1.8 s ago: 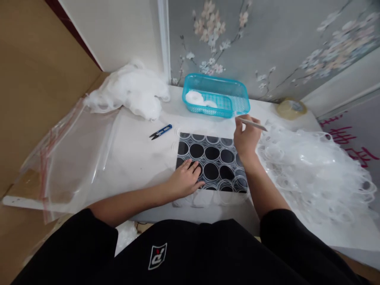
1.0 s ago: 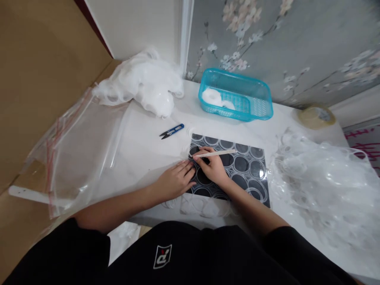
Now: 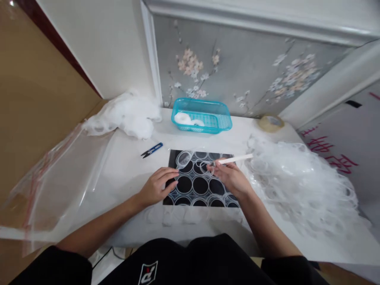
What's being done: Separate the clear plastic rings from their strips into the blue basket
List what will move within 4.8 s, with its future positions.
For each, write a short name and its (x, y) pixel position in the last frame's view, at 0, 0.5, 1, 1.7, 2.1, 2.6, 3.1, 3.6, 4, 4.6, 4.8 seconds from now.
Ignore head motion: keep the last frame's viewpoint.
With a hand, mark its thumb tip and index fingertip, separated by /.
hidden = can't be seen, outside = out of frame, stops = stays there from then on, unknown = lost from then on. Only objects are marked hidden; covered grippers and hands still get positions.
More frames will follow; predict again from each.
white craft knife: (233, 159) (282, 148) (293, 151) (270, 148) (284, 146) (330, 155) (272, 162) (327, 140) (355, 134) (321, 138) (254, 145)
clear plastic ring sheet: (201, 185) (215, 186) stops
bunch of clear plastic rings: (206, 166) (226, 156) (234, 156) (219, 154) (225, 155) (232, 153) (208, 150) (202, 139) (201, 119) (198, 120) (197, 123)
left hand: (177, 181)/(181, 175) (229, 157)/(229, 160) (243, 159)/(239, 170) (226, 159)/(223, 161) (227, 169)/(227, 167) (239, 170)/(233, 181) (222, 148)/(223, 136) (205, 119)/(214, 127) (210, 111)/(201, 117) (200, 115)/(199, 117) (181, 142)/(182, 141)
right hand: (217, 162)/(217, 164) (258, 157)/(255, 160) (258, 166)/(254, 170) (248, 162)/(244, 162) (283, 154)/(278, 160) (318, 172)/(314, 174) (260, 175)/(250, 175) (310, 146)/(301, 150) (330, 136)/(327, 141) (280, 142)/(271, 144) (227, 152)/(221, 153)

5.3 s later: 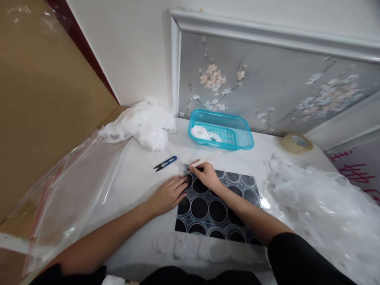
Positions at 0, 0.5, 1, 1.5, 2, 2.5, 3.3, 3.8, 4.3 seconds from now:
white craft knife: (198, 164) (205, 163) (200, 187) (257, 139) (223, 168) (222, 168) (239, 171) (237, 172) (259, 176)
clear plastic ring sheet: (217, 209) (219, 209) (218, 214) (218, 214) (223, 212) (221, 209) (225, 208) (224, 208) (229, 210)
left hand: (187, 194)/(190, 184) (189, 192)/(190, 179) (191, 197)/(191, 181) (189, 197)/(191, 182) (206, 197)/(203, 182) (206, 193)/(204, 181) (219, 200)/(217, 184) (222, 199)/(220, 182) (230, 200)/(225, 185)
right hand: (190, 166)/(189, 170) (192, 168)/(190, 169) (192, 178)/(188, 176) (234, 138)/(228, 136) (209, 170)/(206, 173) (207, 170)/(205, 172) (223, 174)/(219, 175) (221, 175)/(218, 175) (246, 171)/(241, 172)

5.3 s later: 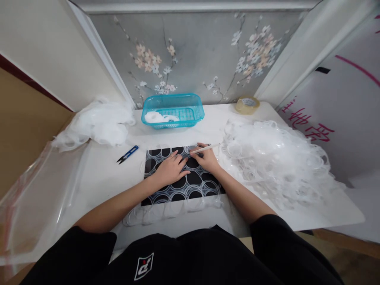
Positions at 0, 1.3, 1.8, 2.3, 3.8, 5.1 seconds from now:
white craft knife: (203, 149) (239, 134) (219, 147) hidden (217, 149) (224, 135)
left hand: (191, 172)/(187, 159) (190, 172)/(187, 160) (204, 178)/(203, 160) (204, 177)/(203, 160) (204, 178)/(202, 161) (185, 177)/(186, 162)
right hand: (191, 153)/(189, 153) (222, 133)/(218, 133) (207, 149)/(204, 151) unknown

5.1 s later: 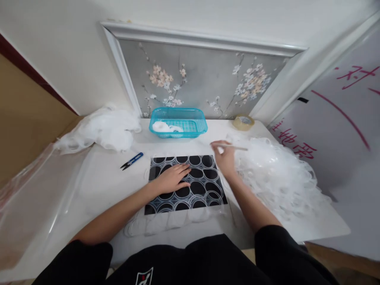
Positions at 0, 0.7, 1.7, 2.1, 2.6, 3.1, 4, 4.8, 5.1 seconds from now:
white craft knife: (230, 146) (209, 160) (212, 155) (195, 160) (195, 161) (227, 137) (182, 162) (219, 140) (172, 159)
left hand: (191, 185)/(191, 170) (192, 186)/(192, 170) (185, 183)/(180, 168) (185, 183)/(180, 168) (185, 184)/(180, 168) (183, 184)/(181, 172) (166, 182)/(164, 170) (165, 182)/(166, 171) (165, 183)/(163, 173)
right hand: (217, 145)/(213, 146) (195, 164)/(193, 165) (194, 153)/(191, 154) (182, 163)/(180, 164) (182, 163)/(180, 164) (211, 132)/(208, 131) (169, 165)/(167, 166) (204, 133)/(201, 132) (160, 164)/(159, 166)

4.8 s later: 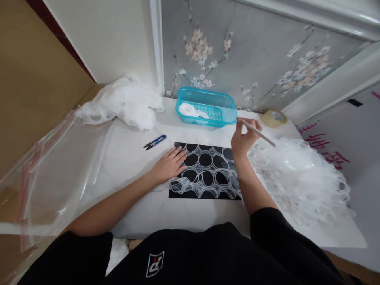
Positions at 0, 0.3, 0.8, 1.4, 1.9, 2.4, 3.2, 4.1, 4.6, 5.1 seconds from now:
white craft knife: (256, 131) (197, 145) (194, 144) (189, 137) (262, 151) (309, 198) (266, 167) (235, 162) stops
clear plastic ring sheet: (204, 173) (204, 173) (203, 174) (205, 174) (207, 169) (352, 159) hidden hidden hidden hidden
bunch of clear plastic rings: hidden hidden hidden hidden hidden (323, 214) (267, 176) (229, 174) (222, 134) (194, 115)
left hand: (186, 167)/(187, 156) (186, 167)/(184, 157) (186, 168)/(185, 157) (185, 169)/(184, 159) (203, 181)/(203, 160) (362, 138)/(352, 136) (281, 183)/(270, 183) (243, 191)/(238, 190) (220, 176)/(215, 147) (197, 184)/(200, 173)
right hand: (240, 121)/(235, 120) (184, 147)/(181, 149) (178, 149)/(177, 150) (191, 136)/(184, 136) (271, 154)/(266, 156) (371, 216)/(357, 211) (312, 181)/(305, 181) (229, 180)/(222, 164) (233, 118)/(222, 119) (192, 113)/(198, 118)

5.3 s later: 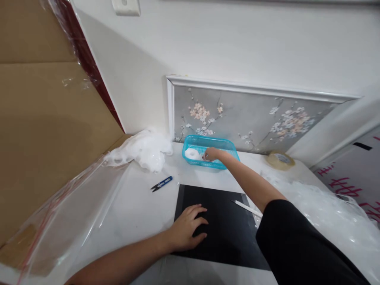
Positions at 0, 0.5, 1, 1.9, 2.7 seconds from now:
left hand: (205, 239)/(208, 226) (205, 240)/(208, 228) (206, 238)/(209, 228) (160, 172)/(159, 166) (151, 144)/(147, 141)
right hand: (202, 154)/(208, 160) (205, 161)/(207, 161) (205, 161)/(208, 160) (217, 168)/(212, 165) (269, 236)/(263, 223)

